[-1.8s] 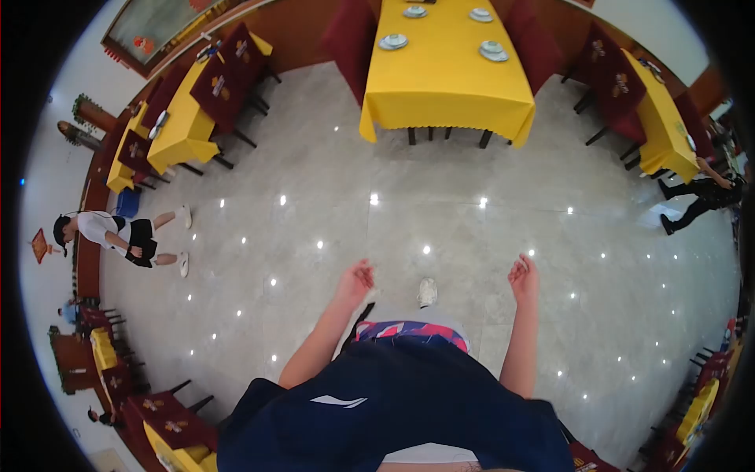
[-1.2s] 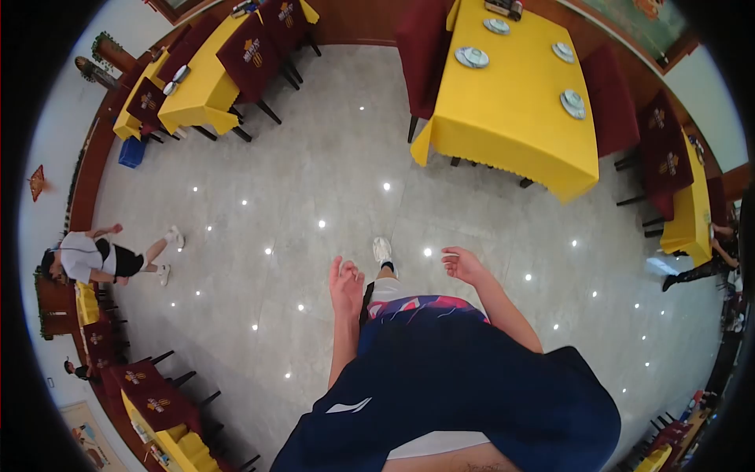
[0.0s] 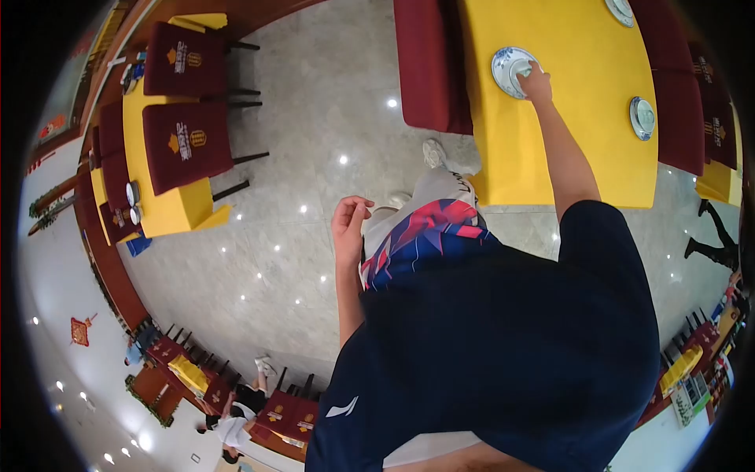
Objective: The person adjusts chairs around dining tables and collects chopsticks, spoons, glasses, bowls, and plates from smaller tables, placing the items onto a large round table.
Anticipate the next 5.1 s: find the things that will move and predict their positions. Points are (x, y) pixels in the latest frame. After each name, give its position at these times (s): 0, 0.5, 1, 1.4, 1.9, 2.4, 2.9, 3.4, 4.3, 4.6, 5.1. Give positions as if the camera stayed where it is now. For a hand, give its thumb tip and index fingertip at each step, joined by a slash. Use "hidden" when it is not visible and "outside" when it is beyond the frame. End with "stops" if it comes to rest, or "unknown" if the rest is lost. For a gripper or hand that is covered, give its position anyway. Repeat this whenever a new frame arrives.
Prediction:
clear drinking glass: (524, 71) (424, 36) (265, 37) (284, 8) outside outside outside (311, 57) (325, 313) (356, 329) (383, 376)
clear drinking glass: outside outside outside outside outside outside outside (286, 103) (301, 349) (334, 376) (374, 408)
left hand: (364, 205)/(367, 203) (331, 85)/(339, 73) (274, 42)/(291, 28) (287, 0)/(295, 2) outside outside outside (313, 59)/(314, 78) (320, 328)/(320, 320) (353, 340)/(352, 335) (379, 385)/(385, 383)
right hand: (519, 76)/(532, 65) (429, 32)/(430, 28) (237, 37)/(244, 28) outside outside outside outside (264, 96)/(287, 112) (294, 345)/(309, 359) (328, 374)/(343, 381) (366, 408)/(381, 412)

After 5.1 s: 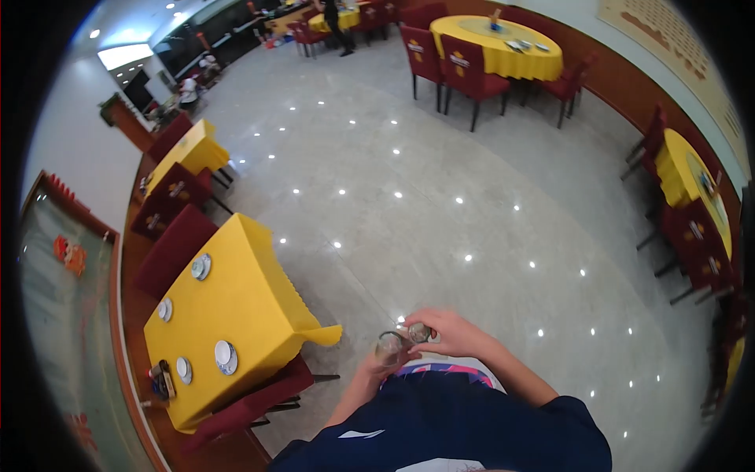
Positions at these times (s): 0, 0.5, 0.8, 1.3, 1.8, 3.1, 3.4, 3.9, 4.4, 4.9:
clear drinking glass: (389, 347) (386, 302) (332, 256) (267, 230) (211, 224) (189, 227) (187, 201) (200, 169) (187, 167) (155, 197)
clear drinking glass: (419, 333) (378, 266) (309, 226) (237, 202) (197, 202) (169, 223) (168, 197) (182, 165) (171, 164) (142, 193)
clear drinking glass: (199, 267) (199, 267) (199, 267) (199, 267) (199, 267) (185, 241) (180, 209) (188, 179) (173, 179) (150, 201)
left hand: (399, 344)/(413, 331) (389, 294)/(387, 282) (328, 249)/(333, 241) (263, 223)/(267, 215) (207, 222)/(211, 217) (185, 228)/(189, 234) (183, 202)/(186, 210) (196, 170)/(195, 180) (183, 168)/(184, 179) (152, 197)/(155, 204)
right hand: (417, 347)/(408, 326) (393, 285)/(373, 278) (330, 237)/(308, 233) (268, 203)/(251, 197) (229, 184)/(223, 185) (180, 235)/(178, 243) (175, 200)/(175, 208) (185, 170)/(184, 177) (171, 170)/(170, 178) (148, 194)/(146, 201)

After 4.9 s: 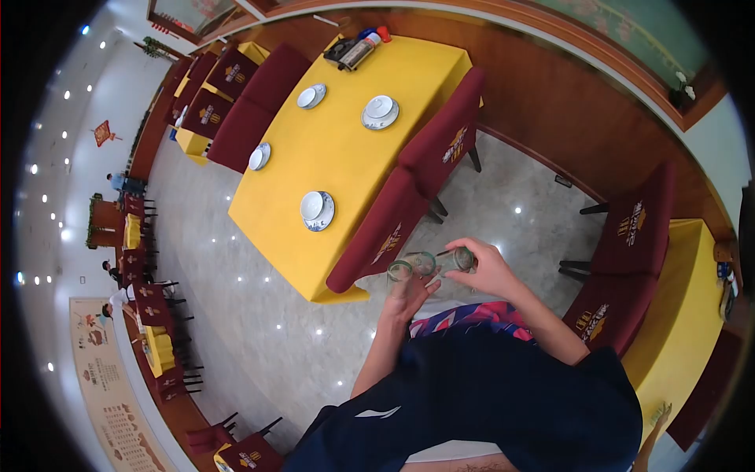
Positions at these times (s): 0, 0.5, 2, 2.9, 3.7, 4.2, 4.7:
clear drinking glass: (400, 276) (405, 202) (375, 191) (384, 394) outside outside (234, 459)
clear drinking glass: (421, 265) (411, 177) (353, 184) (364, 404) outside outside (229, 461)
clear drinking glass: (458, 260) (438, 190) (371, 173) (366, 384) outside outside (228, 453)
clear drinking glass: (380, 106) (380, 106) (381, 146) (378, 373) outside outside (233, 449)
left hand: (403, 270)/(422, 257) (408, 191)/(428, 182) (369, 192)/(367, 190) (378, 392)/(374, 392) outside outside (234, 457)/(235, 456)
right hand: (452, 275)/(452, 249) (434, 203)/(434, 180) (378, 134)/(368, 139) (379, 386)/(358, 382) outside outside (227, 453)/(223, 449)

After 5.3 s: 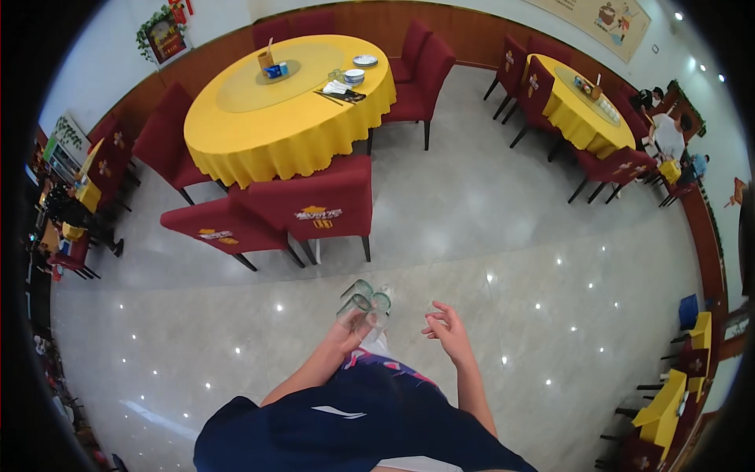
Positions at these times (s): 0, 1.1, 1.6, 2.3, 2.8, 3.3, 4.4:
clear drinking glass: (354, 310) (405, 71) (379, 48) (351, 61) (349, 70) (352, 55) hidden
clear drinking glass: (357, 293) (405, 62) (381, 40) (349, 55) (346, 63) (350, 50) hidden
clear drinking glass: (380, 303) (414, 67) (383, 60) (356, 56) (354, 64) (356, 52) hidden
clear drinking glass: (376, 321) (414, 82) hidden hidden hidden hidden hidden
left hand: (364, 305)/(367, 295) (410, 73)/(405, 72) (378, 49)/(380, 47) (350, 62)/(354, 61) (350, 70)/(350, 70) (344, 58)/(342, 58) (481, 189)/(477, 192)
right hand: (431, 318)/(436, 302) (487, 178)/(485, 183) (472, 153)/(470, 158) (448, 115)/(450, 121) (453, 106)/(455, 112) (456, 107)/(455, 110) (433, 149)/(432, 151)

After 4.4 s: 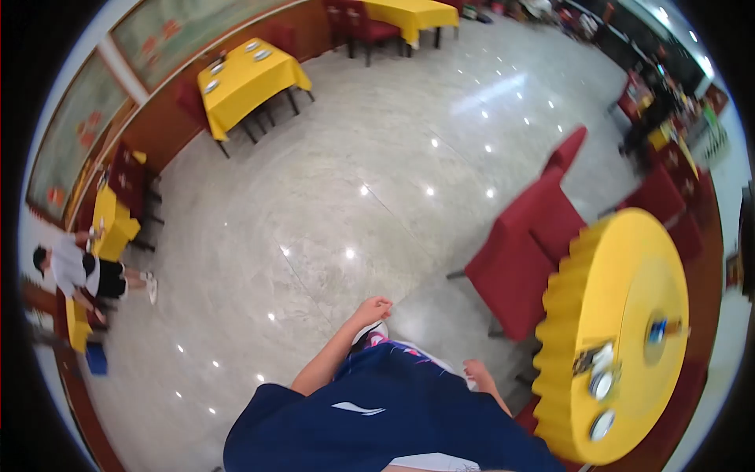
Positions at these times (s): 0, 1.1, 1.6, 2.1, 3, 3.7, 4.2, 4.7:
white bowl with blue pattern: (212, 85) (212, 85) (212, 85) (212, 85) (212, 85) (213, 84) (209, 81) (190, 76)
left hand: (389, 305)/(391, 304) (291, 258)/(293, 259) (224, 231)/(229, 232) (184, 183)/(185, 181) (158, 190)/(160, 186) (155, 111)/(156, 112) (195, 68)/(197, 70) (220, 70)/(222, 70)
right hand: (465, 363)/(464, 365) (363, 154)/(365, 158) (276, 146)/(281, 145) (241, 142)/(244, 143) (197, 111)/(196, 114) (211, 85)/(211, 91) (207, 84)/(205, 87) (187, 79)/(187, 81)

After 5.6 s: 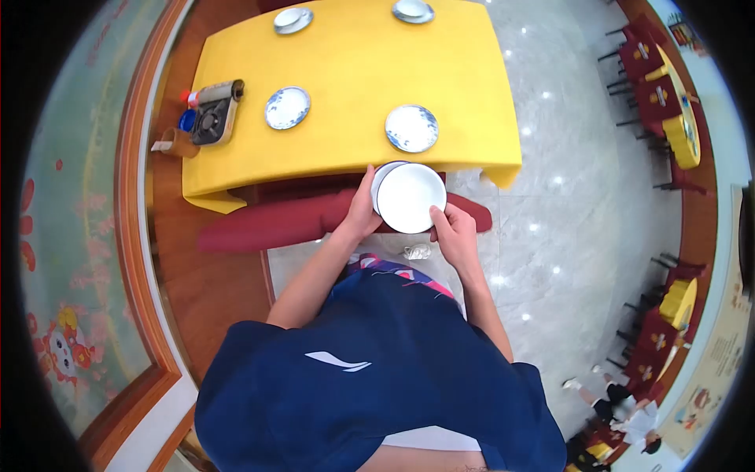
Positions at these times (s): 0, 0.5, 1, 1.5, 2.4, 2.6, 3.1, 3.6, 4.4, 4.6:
white bowl with blue pattern: (412, 198) (558, 264) (605, 219) (617, 130) (559, 14) (532, 1) (506, 0) outside outside outside
white bowl with blue pattern: (389, 190) (561, 263) (606, 218) (615, 129) (559, 11) outside outside outside outside outside
white bowl with blue pattern: (412, 7) (412, 7) (412, 7) (412, 7) (412, 7) (412, 7) (412, 7) (414, 2) outside outside
left hand: (372, 167)/(402, 165) (555, 227)/(562, 240) (599, 202)/(598, 208) (610, 120)/(607, 119) (550, 11)/(541, 10) (521, 2)/(514, 2) (500, 7)/(491, 7) outside outside outside
right hand: (434, 206)/(428, 217) (564, 279)/(556, 286) (608, 231)/(604, 244) (622, 138)/(618, 137) (561, 12)/(555, 14) outside outside outside/(420, 1) outside outside

